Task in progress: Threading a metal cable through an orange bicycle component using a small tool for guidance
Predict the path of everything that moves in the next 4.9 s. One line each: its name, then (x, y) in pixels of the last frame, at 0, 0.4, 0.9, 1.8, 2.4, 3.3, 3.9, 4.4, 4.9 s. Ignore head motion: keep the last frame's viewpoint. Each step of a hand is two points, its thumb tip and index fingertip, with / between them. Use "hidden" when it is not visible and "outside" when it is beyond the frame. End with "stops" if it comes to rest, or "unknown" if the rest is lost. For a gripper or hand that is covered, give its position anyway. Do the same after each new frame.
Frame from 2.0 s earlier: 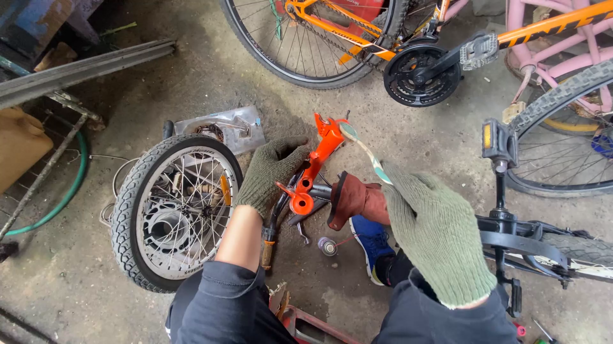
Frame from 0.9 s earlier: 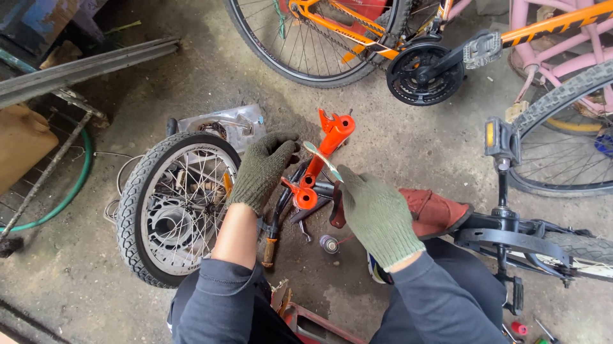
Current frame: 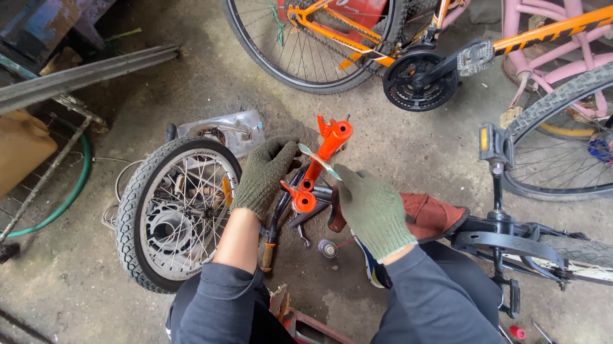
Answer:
white and green toothbrush: (323, 163) (324, 163) (322, 160) (322, 169) (322, 172) (328, 170) (332, 172) (331, 174) (325, 171)
small metal bearing ring: (297, 149) (299, 148) (299, 149) (299, 152) (303, 156) stops
left hand: (298, 140)/(302, 145) (299, 137)/(301, 139) (304, 139)/(306, 142) (296, 135)/(299, 136) (306, 152)/(306, 147) (310, 157)/(307, 139) (318, 148)/(317, 143) (309, 143)/(312, 147) (305, 137)/(311, 145)
right hand: (333, 185)/(341, 191) (339, 189)/(336, 177) (339, 185)/(335, 171) (328, 204)/(337, 185) (332, 183)/(337, 175) (341, 185)/(344, 176) (341, 183)/(341, 175) (331, 184)/(334, 172) (328, 200)/(330, 190)

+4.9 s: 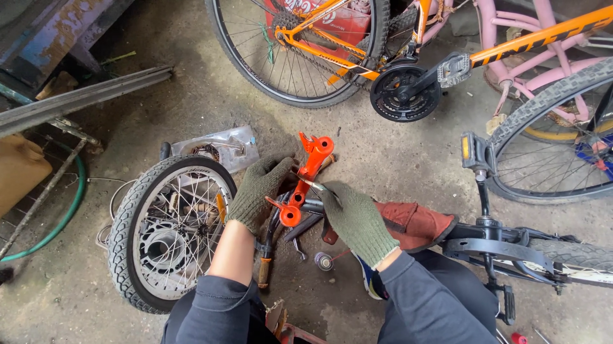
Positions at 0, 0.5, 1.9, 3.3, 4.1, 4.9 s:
left hand: (291, 153)/(298, 160) (295, 154)/(297, 159) (294, 152)/(301, 166) (293, 166)/(280, 149) (283, 166)/(278, 151) (285, 164)/(287, 155)
right hand: (317, 213)/(319, 202) (320, 203)/(322, 202) (320, 230)/(322, 199) (326, 223)/(331, 206) (326, 217)/(334, 205) (326, 212)/(338, 204)

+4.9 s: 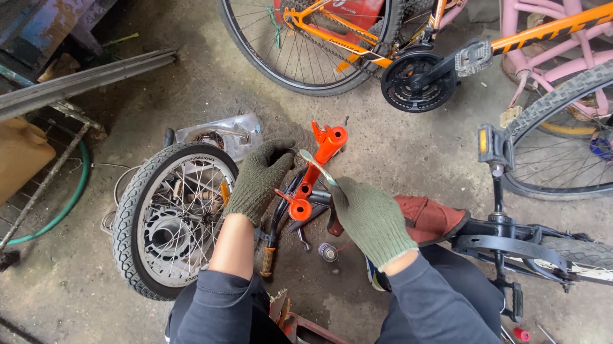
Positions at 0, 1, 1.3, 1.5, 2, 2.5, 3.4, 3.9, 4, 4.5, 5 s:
white and green toothbrush: (321, 169) (331, 178) (325, 171) (326, 172) (319, 169) (322, 168) (322, 170) (324, 173) (327, 176) (324, 173) (326, 169)
left hand: (293, 154)/(296, 144) (297, 145)/(307, 152) (304, 158)/(302, 153) (302, 158)/(303, 151) (296, 154)/(298, 140) (297, 155)/(299, 146) (298, 155)/(301, 146) (301, 153)/(303, 147) (299, 151)/(303, 147) (309, 151)/(310, 152) (312, 152)/(312, 150)
right hand: (333, 204)/(345, 195) (329, 207)/(344, 198) (326, 195)/(341, 195) (322, 192)/(338, 195) (317, 188)/(336, 189) (320, 197)/(341, 193) (327, 186)/(335, 193) (339, 197)/(347, 189) (336, 202)/(349, 197) (330, 200)/(342, 201) (331, 190)/(341, 185)

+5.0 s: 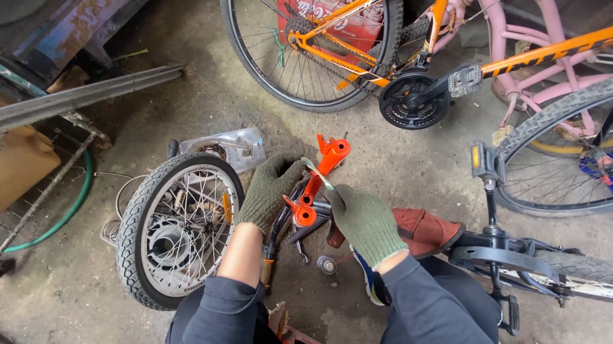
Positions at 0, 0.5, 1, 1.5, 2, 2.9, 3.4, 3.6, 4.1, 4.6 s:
white and green toothbrush: (322, 178) (323, 180) (328, 187) (323, 183) (318, 183) (324, 188) (321, 185) (321, 181) (328, 191) (329, 185)
left hand: (309, 161)/(309, 160) (291, 160)/(294, 152) (291, 165)/(294, 156) (293, 167)/(297, 158) (299, 168)/(302, 160) (294, 169)/(298, 161) (297, 165)/(302, 157) stops
right hand: (326, 197)/(336, 193) (328, 206)/(338, 200) (337, 214)/(346, 207) (327, 211)/(337, 202) (325, 206)/(335, 197) (335, 220)/(344, 209) (327, 217)/(336, 205) (322, 214)/(332, 203) (334, 219)/(342, 207) (332, 212)/(341, 206)

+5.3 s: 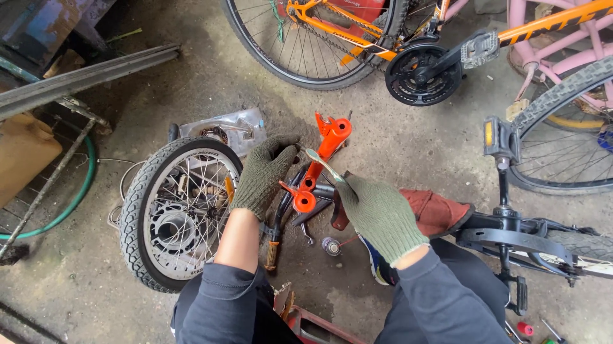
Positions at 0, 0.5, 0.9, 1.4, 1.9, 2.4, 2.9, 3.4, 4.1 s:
left hand: (295, 147)/(299, 140) (298, 143)/(307, 142) (298, 144)/(300, 139) (295, 148)/(301, 140) (299, 146)/(298, 134) (311, 153)/(311, 142) (293, 150)/(295, 136) (306, 140)/(304, 143) (303, 147)/(305, 136)
right hand: (340, 183)/(350, 177) (340, 198)/(344, 181) (348, 220)/(347, 197) (336, 219)/(347, 199) (316, 177)/(345, 175) (330, 181)/(338, 168) (319, 205)/(333, 188) (327, 190)/(340, 180) (329, 196)/(338, 169)

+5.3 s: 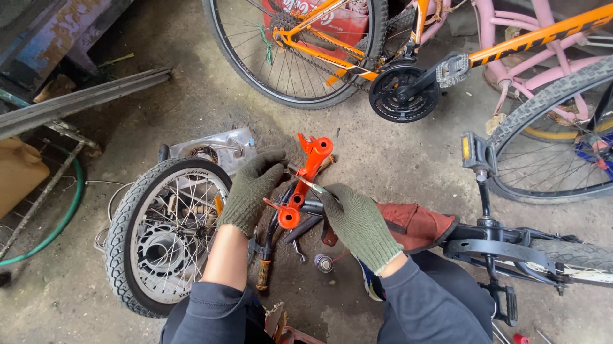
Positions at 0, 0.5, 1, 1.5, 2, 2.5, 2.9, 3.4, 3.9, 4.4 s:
left hand: (282, 165)/(284, 152) (279, 166)/(283, 151) (284, 167)/(287, 154) (290, 162)/(287, 153) (284, 151)/(295, 159) (290, 156)/(288, 151) (292, 158)/(292, 155) (288, 159)/(289, 154) (286, 161)/(288, 155) (290, 165)/(288, 156)
right hand: (312, 213)/(325, 196) (318, 217)/(319, 204) (318, 204)/(319, 203) (314, 201)/(315, 187) (315, 215)/(321, 191) (318, 206)/(323, 196) (317, 200)/(328, 199) (325, 209)/(330, 203) (332, 207)/(346, 206) (320, 211)/(334, 207)

